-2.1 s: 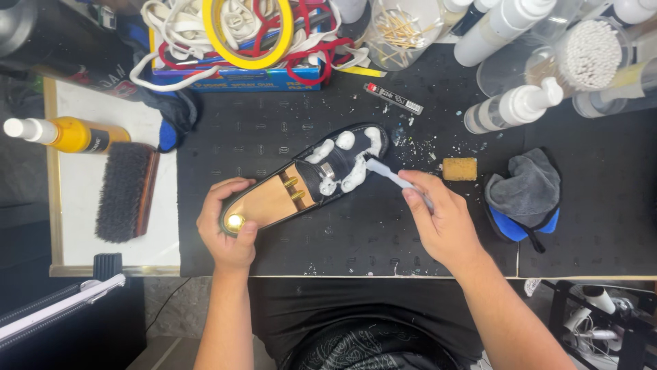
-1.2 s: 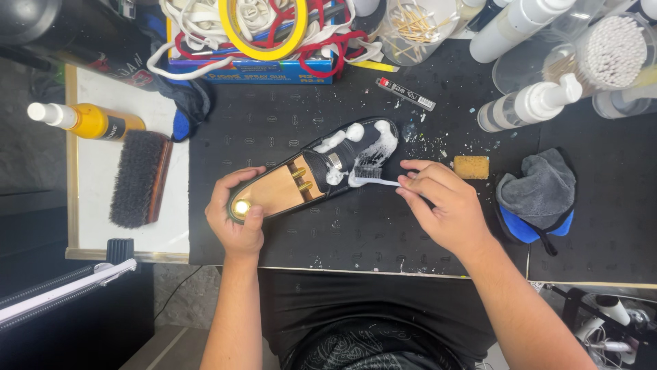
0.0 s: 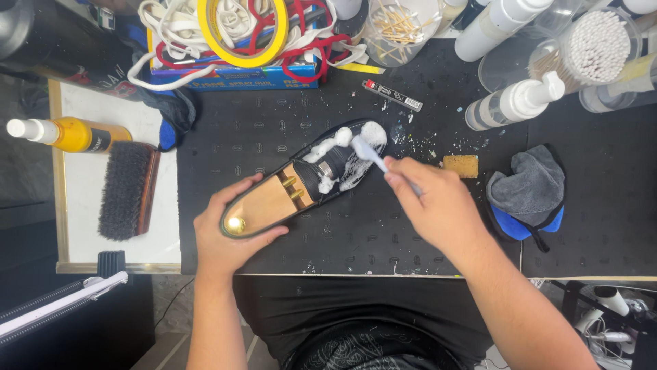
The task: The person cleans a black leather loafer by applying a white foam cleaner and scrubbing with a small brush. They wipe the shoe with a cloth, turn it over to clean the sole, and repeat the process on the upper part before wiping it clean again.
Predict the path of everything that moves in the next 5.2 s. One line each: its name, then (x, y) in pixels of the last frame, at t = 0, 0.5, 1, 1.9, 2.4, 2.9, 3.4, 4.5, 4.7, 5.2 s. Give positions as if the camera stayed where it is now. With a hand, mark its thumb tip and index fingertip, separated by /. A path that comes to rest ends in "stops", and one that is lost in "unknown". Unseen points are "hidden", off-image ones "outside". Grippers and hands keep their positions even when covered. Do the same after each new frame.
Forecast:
pale blue toothbrush: (387, 170) (401, 153) (367, 169) (366, 172) (363, 177) (388, 161) (372, 173) (357, 179) (357, 197) (351, 201)
left hand: (288, 227)/(249, 184) (301, 235)/(260, 211) (302, 232)/(258, 207) (300, 231)/(257, 203) (294, 225)/(248, 188) (292, 227)/(248, 189) (300, 233)/(260, 207) (301, 232)/(259, 206) (299, 230)/(257, 202) (294, 225)/(250, 191)
right hand: (397, 173)/(395, 161) (398, 166)/(393, 149) (381, 178)/(376, 163) (378, 178)/(368, 161) (372, 179)/(368, 163) (391, 168)/(391, 156) (380, 182)/(372, 165) (368, 197)/(360, 173) (372, 219)/(361, 190) (359, 216)/(354, 195)

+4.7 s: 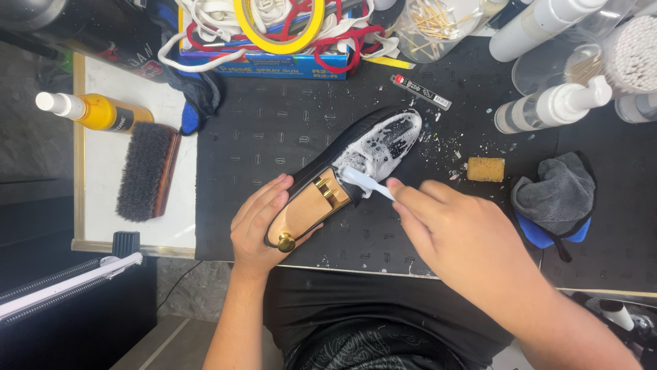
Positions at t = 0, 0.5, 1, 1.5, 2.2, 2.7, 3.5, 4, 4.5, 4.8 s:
black leather loafer with wooden shoe tree: (340, 177) (335, 169) (332, 167) (331, 170) (331, 168) (330, 166) (329, 170) (343, 192) (348, 192) (348, 189)
pale blue toothbrush: (390, 194) (382, 198) (378, 207) (378, 202) (393, 176) (413, 167) (432, 153) (438, 155) (413, 183) (407, 196)
left hand: (322, 223)/(285, 191) (318, 218)/(279, 180) (317, 217)/(275, 173) (317, 218)/(274, 174) (315, 217)/(275, 172) (315, 216)/(274, 171) (315, 220)/(275, 174) (326, 232)/(292, 210) (319, 227)/(297, 210) (320, 228)/(297, 211)
right hand: (404, 217)/(394, 187) (389, 214)/(385, 191) (377, 213)/(379, 191) (376, 208)/(376, 185) (397, 186)/(390, 169) (406, 181)/(404, 166) (428, 168)/(432, 149) (430, 173)/(432, 151) (415, 199)/(411, 179) (418, 217)/(413, 193)

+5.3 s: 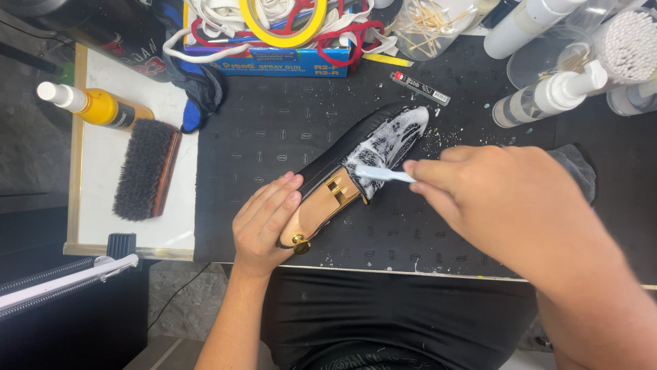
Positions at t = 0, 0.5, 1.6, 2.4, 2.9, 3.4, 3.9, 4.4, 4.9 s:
black leather loafer with wooden shoe tree: (349, 176) (344, 167) (334, 158) (335, 163) (337, 169) (343, 176) (349, 173) (346, 170) (336, 168)
pale blue toothbrush: (410, 178) (401, 166) (395, 175) (402, 169) (423, 127) (422, 141) (440, 127) (441, 125) (419, 141)
left hand: (326, 219)/(298, 193) (326, 213)/(290, 178) (319, 206)/(279, 161) (319, 214)/(281, 172) (320, 216)/(283, 176) (327, 221)/(295, 187) (327, 219)/(299, 188) (327, 217)/(295, 182) (316, 217)/(284, 169)
right hand: (411, 190)/(406, 168) (406, 180)/(404, 159) (395, 183)/(392, 165) (404, 181)/(396, 161) (422, 138)/(419, 122) (418, 148)/(417, 133) (436, 140)/(442, 137) (440, 133)/(438, 118) (426, 150)/(421, 135)

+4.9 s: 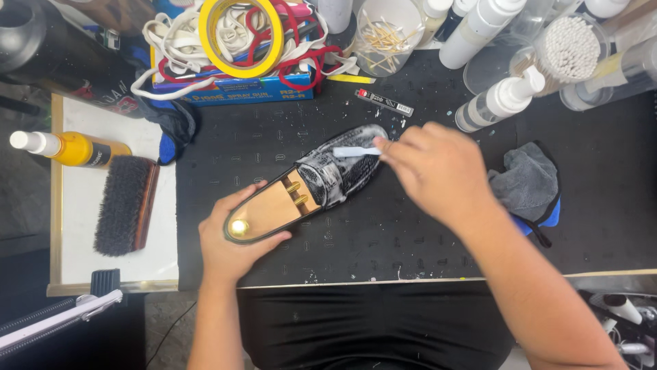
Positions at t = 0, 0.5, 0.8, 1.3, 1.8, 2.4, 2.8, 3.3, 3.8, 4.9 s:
pale blue toothbrush: (379, 151) (372, 143) (361, 138) (397, 188) (411, 149) (389, 172) (408, 154) (388, 176) (412, 149) (358, 165)
left hand: (292, 234)/(256, 191) (283, 234)/(253, 183) (285, 232)/(253, 182) (283, 232)/(250, 182) (276, 223)/(243, 175) (286, 226)/(253, 178) (285, 229)/(253, 181) stops
right hand: (386, 159)/(380, 145) (385, 148)/(373, 139) (380, 146)/(366, 135) (401, 187)/(399, 176) (402, 158)/(401, 155) (405, 171)/(386, 166) (411, 160)/(393, 157) (405, 173)/(387, 171) (415, 160)/(414, 149) (354, 174)/(356, 169)

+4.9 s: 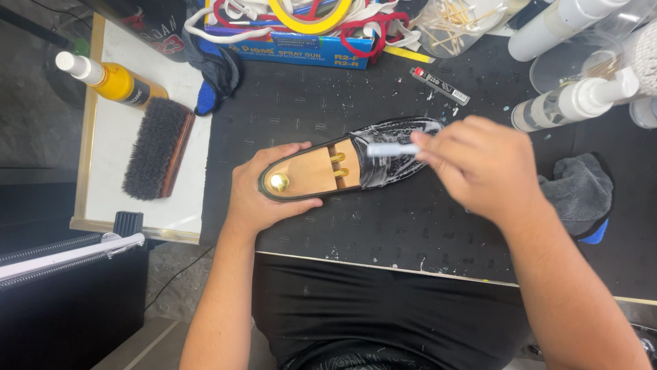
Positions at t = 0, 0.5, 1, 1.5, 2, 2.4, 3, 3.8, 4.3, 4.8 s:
black leather loafer with wooden shoe tree: (348, 161) (348, 166) (351, 160) (348, 161) (349, 159) (347, 154) (348, 151) (366, 161) (373, 161) (371, 164)
pale blue toothbrush: (418, 149) (402, 132) (426, 169) (423, 197) (430, 187) (428, 179) (416, 186) (472, 126) (448, 146) (437, 161)
left hand: (321, 205)/(299, 149) (321, 205)/(299, 150) (321, 203)/(296, 149) (321, 203)/(298, 148) (321, 198)/(292, 147) (322, 196)/(292, 145) (322, 194)/(290, 144) (338, 208)/(311, 163) (331, 191)/(321, 178) (327, 190)/(321, 182)
right hand: (411, 158)/(415, 152) (406, 142)/(402, 129) (429, 182)/(431, 167) (422, 204)/(423, 194) (428, 191)/(431, 183) (419, 186)/(422, 174) (408, 193)/(411, 178) (471, 137)/(474, 129) (446, 155)/(446, 147) (439, 167)/(444, 163)

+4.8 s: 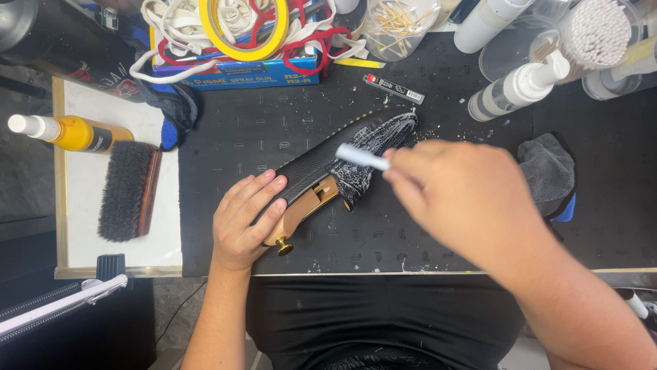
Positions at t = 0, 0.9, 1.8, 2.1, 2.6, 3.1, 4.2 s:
black leather loafer with wooden shoe tree: (331, 175) (329, 175) (326, 175) (324, 177) (325, 177) (325, 167) (302, 158)
pale blue toothbrush: (388, 165) (381, 166) (424, 138) (377, 174) (387, 157) (428, 122) (411, 156)
left hand: (293, 205)/(281, 201) (290, 204)/(280, 198) (290, 202)/(281, 204) (289, 204)/(283, 203) (288, 203)/(284, 204) (302, 213)/(267, 186) (279, 204)/(243, 163)
right hand: (389, 172)/(396, 166) (390, 179)/(389, 162) (423, 146)/(434, 140) (380, 191)/(384, 174) (387, 168)/(399, 167) (426, 128)/(431, 121) (408, 165)/(407, 147)

